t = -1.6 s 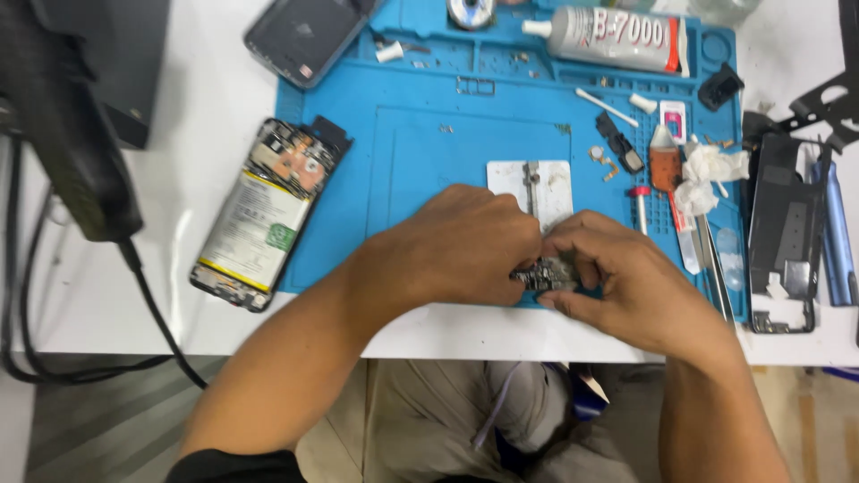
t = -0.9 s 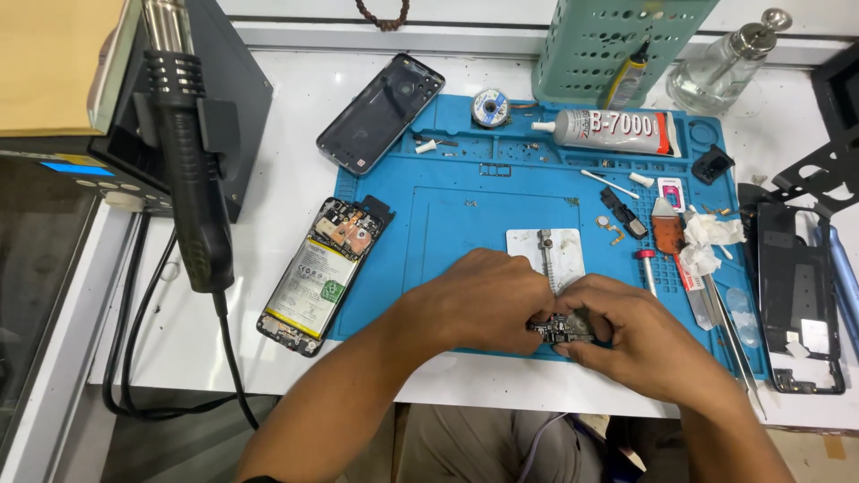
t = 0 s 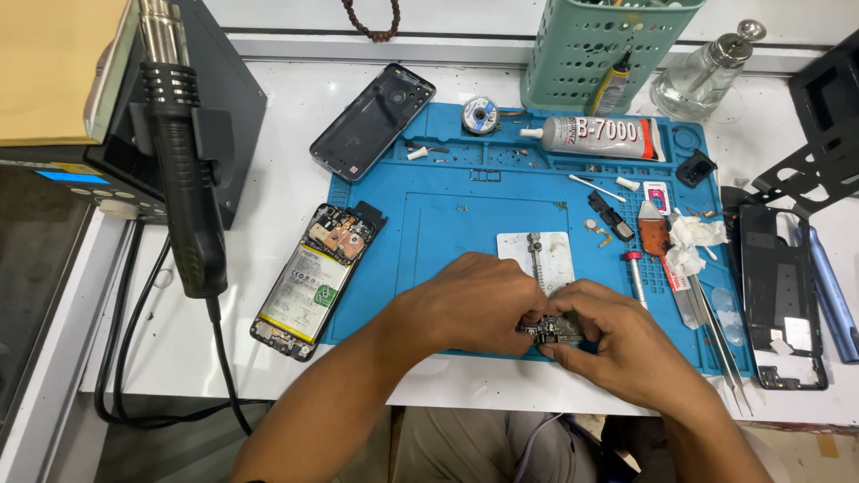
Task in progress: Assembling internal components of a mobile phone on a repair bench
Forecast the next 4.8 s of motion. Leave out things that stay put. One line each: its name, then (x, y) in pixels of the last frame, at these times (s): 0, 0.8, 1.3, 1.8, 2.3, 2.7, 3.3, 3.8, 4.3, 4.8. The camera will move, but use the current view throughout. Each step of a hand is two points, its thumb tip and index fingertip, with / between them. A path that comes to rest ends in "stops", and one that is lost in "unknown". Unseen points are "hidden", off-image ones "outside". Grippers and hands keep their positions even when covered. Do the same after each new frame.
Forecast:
left hand: (517, 331)/(504, 335) (528, 325)/(496, 329) (540, 328)/(500, 330) (548, 334)/(503, 334) (545, 320)/(503, 323) (545, 320)/(507, 329) (546, 324)/(513, 334) (548, 324)/(510, 332) (547, 323)/(511, 332) (525, 320)/(508, 334)

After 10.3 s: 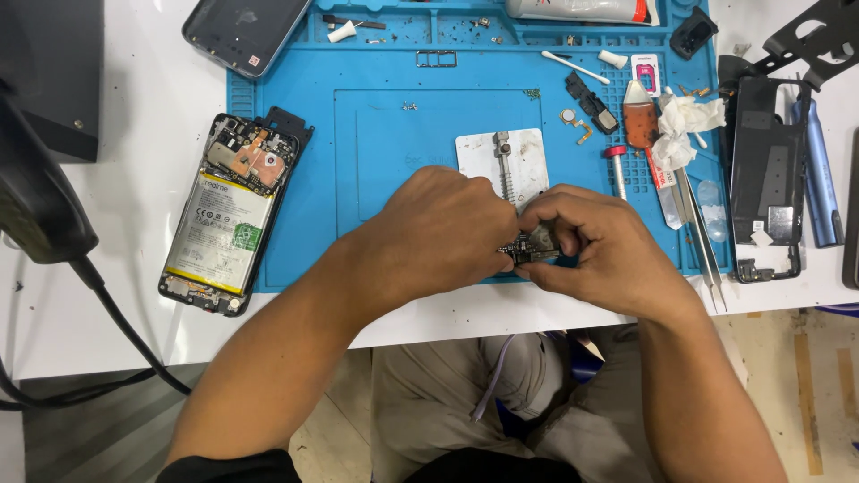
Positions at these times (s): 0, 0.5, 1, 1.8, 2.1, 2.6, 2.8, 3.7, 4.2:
left hand: (495, 252)/(470, 256) (492, 242)/(471, 272) (496, 241)/(492, 247) (492, 243)/(468, 258) (496, 249)/(468, 264) (498, 251)/(478, 257) (501, 249)/(483, 254) (478, 243)/(483, 262) (478, 243)/(489, 258)
right hand: (526, 269)/(523, 234) (524, 271)/(517, 233) (531, 255)/(552, 245) (526, 267)/(534, 257) (528, 269)/(540, 260) (531, 277)/(510, 234) (528, 276)/(516, 242) (525, 275)/(506, 224) (523, 276)/(507, 224)

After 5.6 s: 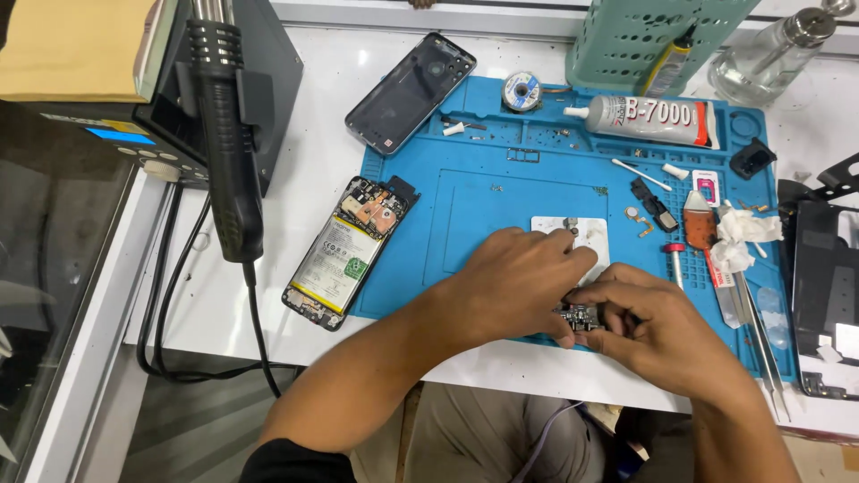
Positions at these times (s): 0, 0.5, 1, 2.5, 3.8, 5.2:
left hand: (566, 347)/(566, 279) (599, 337)/(570, 273) (537, 236)/(575, 236) (560, 319)/(558, 284) (564, 332)/(580, 276) (556, 334)/(586, 250)
right hand: (577, 338)/(568, 305) (576, 334)/(570, 304) (577, 338)/(567, 300) (577, 342)/(564, 296) (580, 339)/(597, 290) (601, 298)/(575, 267)

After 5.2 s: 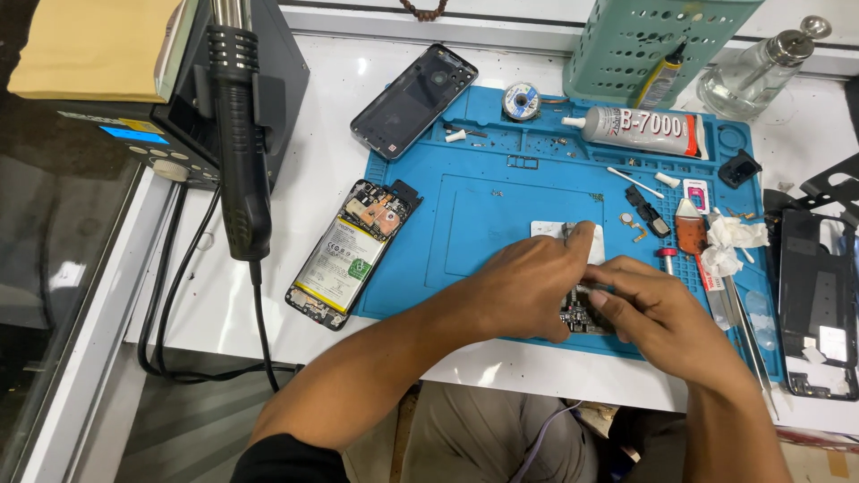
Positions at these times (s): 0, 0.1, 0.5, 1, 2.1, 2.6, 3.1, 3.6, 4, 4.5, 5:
left hand: (554, 334)/(583, 253) (551, 332)/(582, 249) (553, 331)/(589, 227) (562, 326)/(593, 241) (564, 338)/(595, 234) (565, 338)/(598, 226) (562, 338)/(601, 213) (564, 333)/(600, 214) (560, 341)/(607, 238) (544, 327)/(567, 308) (542, 328)/(565, 306)
right hand: (597, 299)/(572, 270) (589, 288)/(569, 280) (581, 288)/(584, 284) (594, 284)/(600, 292) (583, 283)/(583, 283) (577, 282)/(581, 281) (574, 277)/(579, 282) (572, 272)/(580, 292) (604, 270)/(609, 303) (659, 294)/(641, 313) (622, 313)/(633, 333)

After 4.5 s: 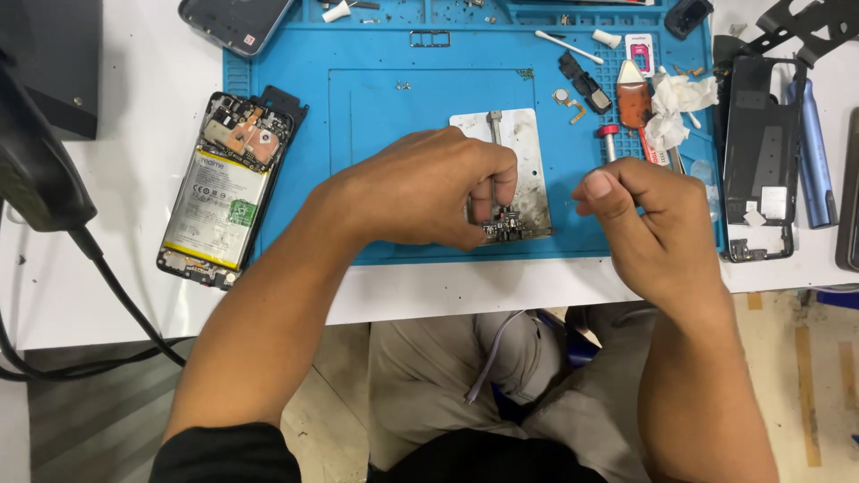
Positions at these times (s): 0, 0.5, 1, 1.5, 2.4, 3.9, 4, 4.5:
left hand: (473, 238)/(496, 211) (472, 238)/(494, 209) (455, 234)/(471, 215) (451, 227)/(469, 227) (463, 232)/(472, 225) (464, 228)/(444, 228) (464, 227)/(442, 224) (458, 237)/(445, 231)
right hand: (595, 176)/(578, 203) (557, 207)/(570, 226) (531, 240)/(533, 234) (531, 238)/(533, 232) (531, 238)/(534, 234) (502, 175)/(512, 185) (507, 177)/(510, 183) (512, 178)/(505, 143)

